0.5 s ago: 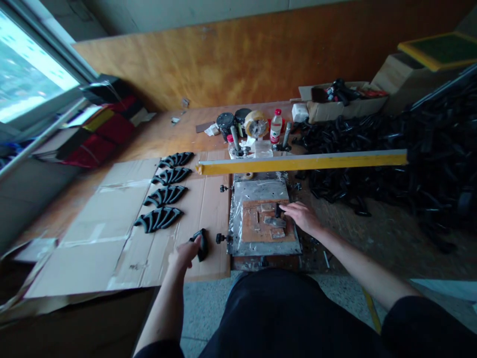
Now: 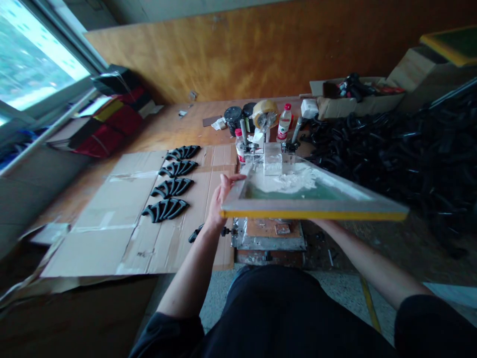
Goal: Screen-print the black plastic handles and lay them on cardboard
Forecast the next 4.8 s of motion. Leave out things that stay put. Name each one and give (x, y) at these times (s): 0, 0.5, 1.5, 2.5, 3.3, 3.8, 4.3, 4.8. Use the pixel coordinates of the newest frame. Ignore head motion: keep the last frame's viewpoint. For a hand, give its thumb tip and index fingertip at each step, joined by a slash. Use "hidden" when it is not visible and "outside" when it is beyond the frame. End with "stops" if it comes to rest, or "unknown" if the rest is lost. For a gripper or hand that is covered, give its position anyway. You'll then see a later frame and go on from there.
aluminium screen-printing frame: (294, 188) (281, 210) (293, 192) (314, 154) (314, 154) (314, 154) (314, 154) (286, 210)
clear squeegee block: (273, 160) (269, 199) (275, 152) stops
black plastic handle: hidden hidden hidden hidden (334, 191) (271, 213) (266, 212) hidden
left hand: (226, 175)/(246, 181) (249, 220)/(246, 209) (224, 182)/(241, 182) (195, 247)/(193, 254) unknown
right hand: (295, 200)/(291, 197) (273, 203)/(271, 203) (317, 157)/(314, 158) unknown

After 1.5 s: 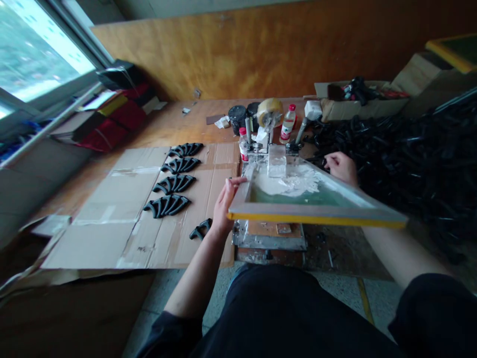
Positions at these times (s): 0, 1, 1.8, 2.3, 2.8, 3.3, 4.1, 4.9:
aluminium screen-printing frame: (297, 191) (321, 153) (321, 153) (321, 153) (321, 153) (289, 209) (283, 210) (326, 159)
clear squeegee block: (277, 161) (277, 161) (277, 161) (277, 161) (277, 161) (277, 161) (270, 213) (277, 144)
black plastic handle: hidden hidden (337, 192) (273, 212) (268, 211) hidden hidden (275, 207)
left hand: (229, 179)/(245, 180) (195, 244)/(193, 251) unknown

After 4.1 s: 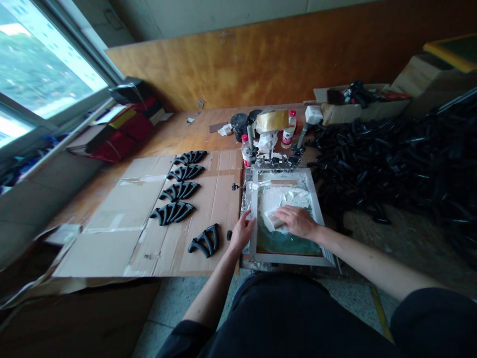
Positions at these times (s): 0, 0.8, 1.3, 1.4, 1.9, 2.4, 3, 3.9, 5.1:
aluminium screen-printing frame: (287, 215) (328, 164) (328, 164) (328, 164) (328, 164) (292, 215) (287, 215) (311, 186) (315, 166)
clear squeegee block: (274, 219) (279, 150) (279, 150) (279, 150) (279, 150) (279, 150) (286, 224) (280, 152) (280, 152)
black plastic handle: (208, 239) (208, 239) (208, 239) (208, 239) (208, 239) (208, 239) (208, 239) (208, 239) (197, 238)
black plastic handle: (199, 245) (199, 245) (199, 245) (199, 245) (199, 245) (199, 245) (199, 245) (199, 245) (183, 244)
black plastic handle: hidden (279, 212) (193, 245) (193, 246) (193, 248) (192, 250) (192, 250) (192, 250) (174, 248)
black plastic handle: hidden hidden hidden (325, 199) (275, 215) hidden hidden (278, 215) (162, 254)
left hand: (254, 219)/(252, 212) (246, 180)/(255, 182) (202, 240)/(210, 245) unknown
right hand: (285, 221)/(279, 222) (287, 214)/(292, 213) (318, 201)/(312, 204) (327, 202)/(320, 204) (280, 218)/(272, 216) (321, 182)/(316, 180) (288, 223)/(283, 227) (320, 175)/(318, 177) (201, 256)/(208, 244)

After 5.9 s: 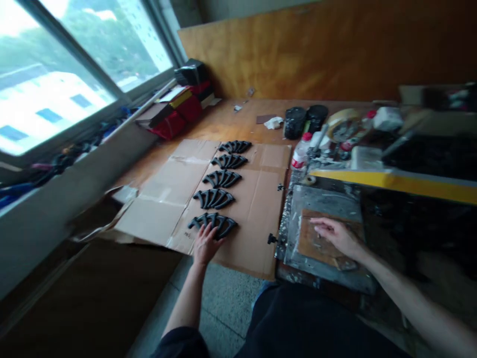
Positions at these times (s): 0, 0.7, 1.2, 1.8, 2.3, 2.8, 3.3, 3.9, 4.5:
aluminium screen-printing frame: (391, 180) (391, 180) (391, 180) (351, 238) (339, 234) (346, 236) outside outside outside
clear squeegee block: (367, 159) (367, 159) (367, 159) (367, 159) (358, 247) (367, 245) (388, 159) stops
black plastic handle: hidden (419, 237) (334, 230) hidden hidden hidden (339, 235) (265, 222) (283, 249)
left hand: (223, 239)/(218, 229) (273, 225)/(269, 220) (335, 170)/(337, 193) (319, 223)/(314, 218) (308, 231)/(300, 219) (310, 231)/(301, 219) (328, 180)/(332, 176) (276, 230)/(273, 238) (311, 179)/(311, 184)
right hand: (315, 228)/(308, 224) (416, 239)/(407, 234) (345, 240)/(330, 230) (398, 209)/(399, 201) (353, 243)/(344, 244) (347, 241)/(338, 234) (364, 227)/(369, 229) (406, 258)/(386, 252) (339, 238)/(328, 231)

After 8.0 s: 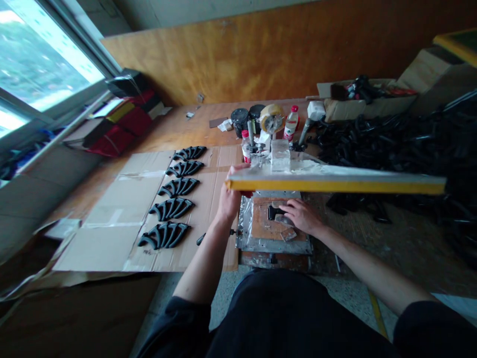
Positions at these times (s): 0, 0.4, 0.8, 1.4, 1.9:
aluminium screen-printing frame: (317, 176) (286, 211) (286, 211) (294, 211) (326, 169)
clear squeegee block: (280, 155) (278, 184) (281, 223) (283, 178) (283, 178)
left hand: (236, 170)/(252, 172) (254, 218)/(250, 210) (253, 218)/(251, 211) (244, 201)/(249, 199) (254, 186)/(264, 189)
right hand: (289, 211)/(284, 207) (282, 190)/(281, 180) (289, 221)/(282, 225) (300, 168)/(299, 154) (287, 212)/(291, 212)

